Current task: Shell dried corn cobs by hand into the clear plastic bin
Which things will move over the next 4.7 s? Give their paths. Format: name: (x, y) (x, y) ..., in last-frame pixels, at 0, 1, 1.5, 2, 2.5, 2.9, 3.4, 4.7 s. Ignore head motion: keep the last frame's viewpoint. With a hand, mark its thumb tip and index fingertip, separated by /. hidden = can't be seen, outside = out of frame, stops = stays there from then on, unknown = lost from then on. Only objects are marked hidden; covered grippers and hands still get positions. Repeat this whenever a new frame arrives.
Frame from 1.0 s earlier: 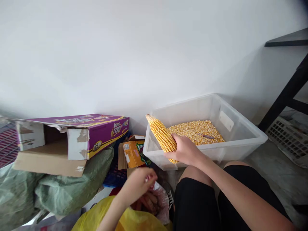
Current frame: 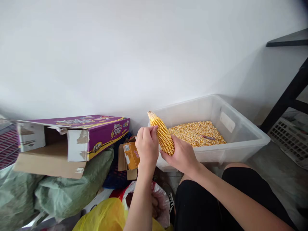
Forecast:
dried yellow corn cob: (162, 134) (167, 131) (172, 129) (171, 131) (174, 129) (181, 127) (186, 124) (181, 128)
left hand: (156, 129)/(155, 131) (156, 183)/(153, 189) (171, 132)/(168, 126) (158, 127)/(158, 130) unknown
right hand: (164, 150)/(169, 142) (168, 145)/(172, 141) (171, 143)/(174, 140) (171, 143)/(173, 140) (173, 140)/(173, 136) (178, 138)/(176, 131) (184, 137)/(185, 129) (194, 131)/(187, 121)

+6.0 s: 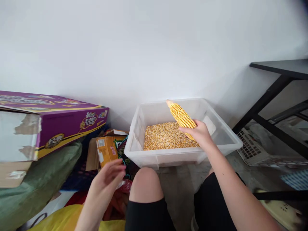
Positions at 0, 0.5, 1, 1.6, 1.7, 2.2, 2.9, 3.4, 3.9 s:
dried yellow corn cob: (183, 119) (163, 119) (151, 122) (153, 122) (154, 123) (155, 124) (158, 124) (159, 126) (157, 123)
small metal prying tool: (192, 139) (192, 139) (189, 139) (170, 113) (165, 121) (165, 127) (165, 131) (165, 133) (164, 127)
left hand: (129, 168)/(127, 158) (163, 108)/(166, 111) (147, 110)/(153, 113) (153, 112)/(156, 114) (155, 113)/(156, 115) (159, 116)/(157, 119) (166, 125)/(158, 121) (166, 127)/(160, 122) (163, 122)/(153, 117)
right hand: (182, 129)/(184, 125) (181, 118)/(179, 121) (189, 140)/(187, 139) (174, 116)/(169, 116) (169, 123)/(164, 121) (168, 132)/(162, 128) (169, 135)/(167, 141) (171, 136)/(168, 141) (168, 132)/(166, 131)

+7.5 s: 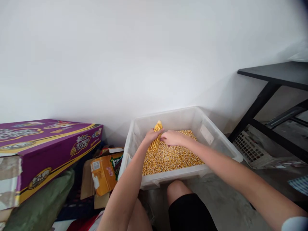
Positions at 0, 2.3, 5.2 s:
right hand: (163, 140)/(163, 143) (169, 146)/(168, 149) (168, 147)/(167, 149)

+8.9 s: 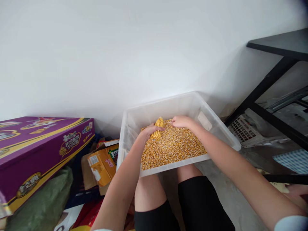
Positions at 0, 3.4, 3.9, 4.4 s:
dried yellow corn cob: (157, 128) (168, 119) stops
left hand: (165, 129)/(162, 126) (168, 122)/(166, 119) (171, 124)/(166, 115) (171, 123)/(164, 117)
right hand: (170, 124)/(173, 128) (168, 111)/(169, 117) unknown

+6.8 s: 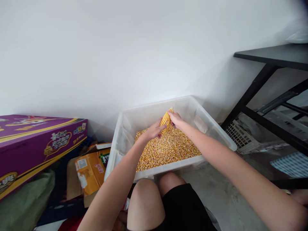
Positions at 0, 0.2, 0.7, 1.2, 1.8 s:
dried yellow corn cob: (167, 120) (166, 119) (162, 124) (156, 122) (156, 124)
left hand: (168, 126)/(166, 120) (169, 125)/(167, 119) (166, 122)/(166, 122) (158, 118)/(157, 121) (160, 121)/(158, 123)

